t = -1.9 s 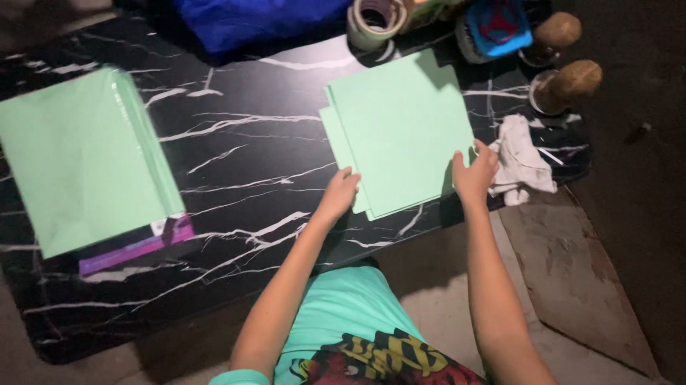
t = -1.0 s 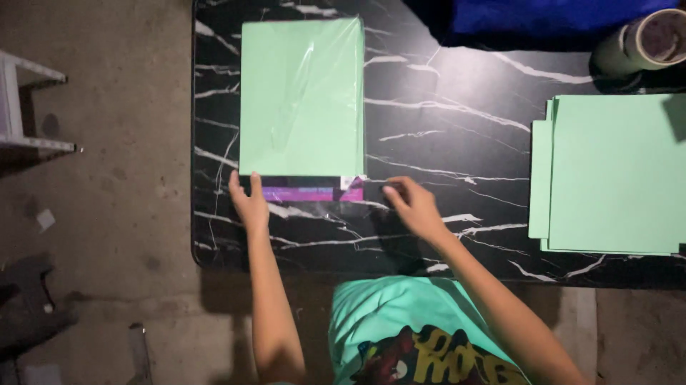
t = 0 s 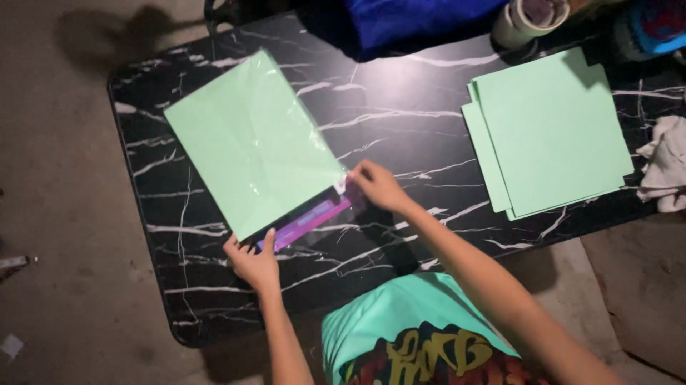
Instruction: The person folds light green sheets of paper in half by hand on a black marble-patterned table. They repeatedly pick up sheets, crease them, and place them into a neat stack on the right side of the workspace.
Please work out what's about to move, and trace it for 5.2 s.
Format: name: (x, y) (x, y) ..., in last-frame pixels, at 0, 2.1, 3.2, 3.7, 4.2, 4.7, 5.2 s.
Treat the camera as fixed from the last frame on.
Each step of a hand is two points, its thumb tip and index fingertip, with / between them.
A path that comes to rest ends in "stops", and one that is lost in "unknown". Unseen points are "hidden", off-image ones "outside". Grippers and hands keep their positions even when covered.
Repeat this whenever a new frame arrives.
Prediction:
plastic pack of green paper: (259, 152) (241, 150) stops
light green paper sheet: hidden hidden hidden (230, 157) (256, 225) (276, 228) (270, 233)
right hand: (351, 174)/(356, 178) (343, 206)/(329, 175) (424, 178)/(431, 170) (441, 180)/(449, 177) (443, 177)/(449, 174) stops

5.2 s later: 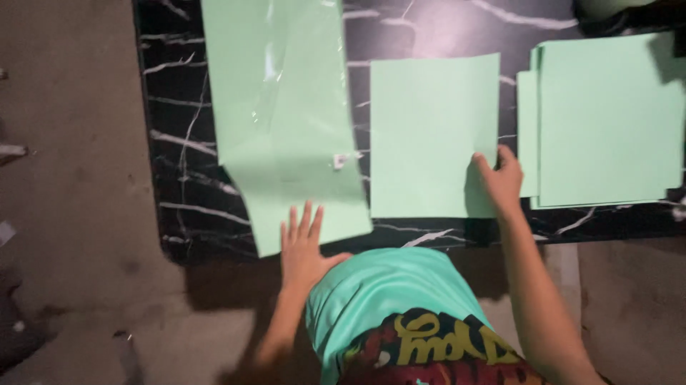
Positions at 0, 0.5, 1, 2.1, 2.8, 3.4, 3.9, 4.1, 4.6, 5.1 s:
light green paper sheet: (297, 171) (281, 197) (477, 230) (425, 147) (433, 141) (433, 141) hidden hidden hidden hidden
light green paper sheet: hidden hidden hidden hidden (271, 98) (459, 298) (436, 171) (432, 168) (425, 152) (425, 152)
left hand: (352, 257)/(319, 205) (265, 280)/(278, 260) (402, 171)/(426, 168) (276, 180)/(264, 169) (269, 175)/(273, 168) (282, 359)/(298, 335) (416, 104)/(413, 96) (411, 99)/(408, 93) (237, 174)/(235, 158) (271, 171)/(273, 164)
right hand: (478, 154)/(485, 151) (473, 154)/(479, 152) (481, 154)/(485, 144) (489, 142)/(498, 136) (490, 141)/(494, 143) (490, 142)/(489, 148) (486, 145)/(479, 145) (476, 147)/(477, 143) (469, 149)/(471, 146) (475, 148)/(478, 145)

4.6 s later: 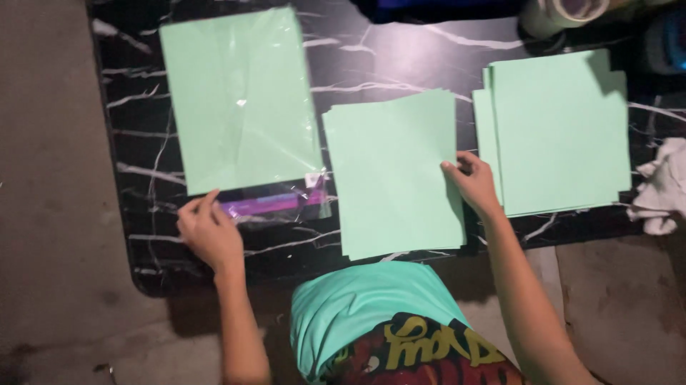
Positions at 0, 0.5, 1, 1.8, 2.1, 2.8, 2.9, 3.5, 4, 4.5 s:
light green paper sheet: hidden (253, 123) (283, 262) (404, 187) (406, 177) (406, 169) (406, 169) (406, 169) (406, 169) hidden
light green paper sheet: hidden hidden hidden hidden hidden hidden hidden (263, 149) (437, 332) (404, 187)
left hand: (220, 203)/(217, 187) (254, 196)/(255, 189) (268, 339)/(278, 315) (378, 119)/(373, 110) (387, 118)/(384, 108) (232, 204)/(228, 198) (248, 203)/(238, 191) (264, 229)/(267, 218) (311, 370)/(308, 366) (392, 120)/(393, 112)
right hand: (444, 165)/(446, 161) (449, 164)/(452, 160) (451, 166)/(454, 161) (466, 153)/(458, 155) (445, 168)/(450, 159) (451, 165)/(453, 161) (452, 165)/(454, 160) (452, 165)/(454, 160) (452, 165)/(454, 158) (457, 160)/(451, 161)

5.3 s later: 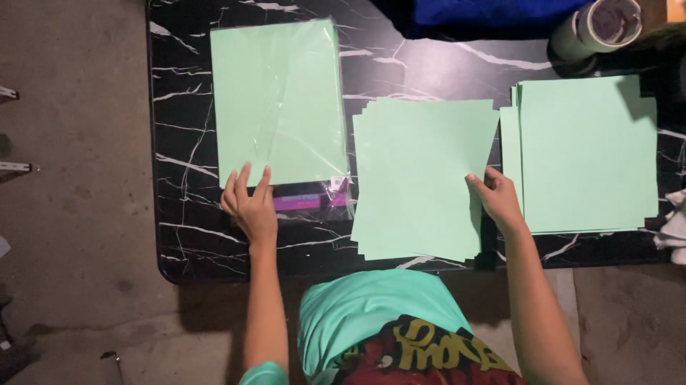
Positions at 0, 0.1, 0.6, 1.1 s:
light green paper sheet: (279, 107) (278, 112) (297, 266) (419, 206)
left hand: (272, 187)/(270, 173) (269, 188)/(272, 180) (268, 340)/(277, 333) (408, 136)/(408, 125)

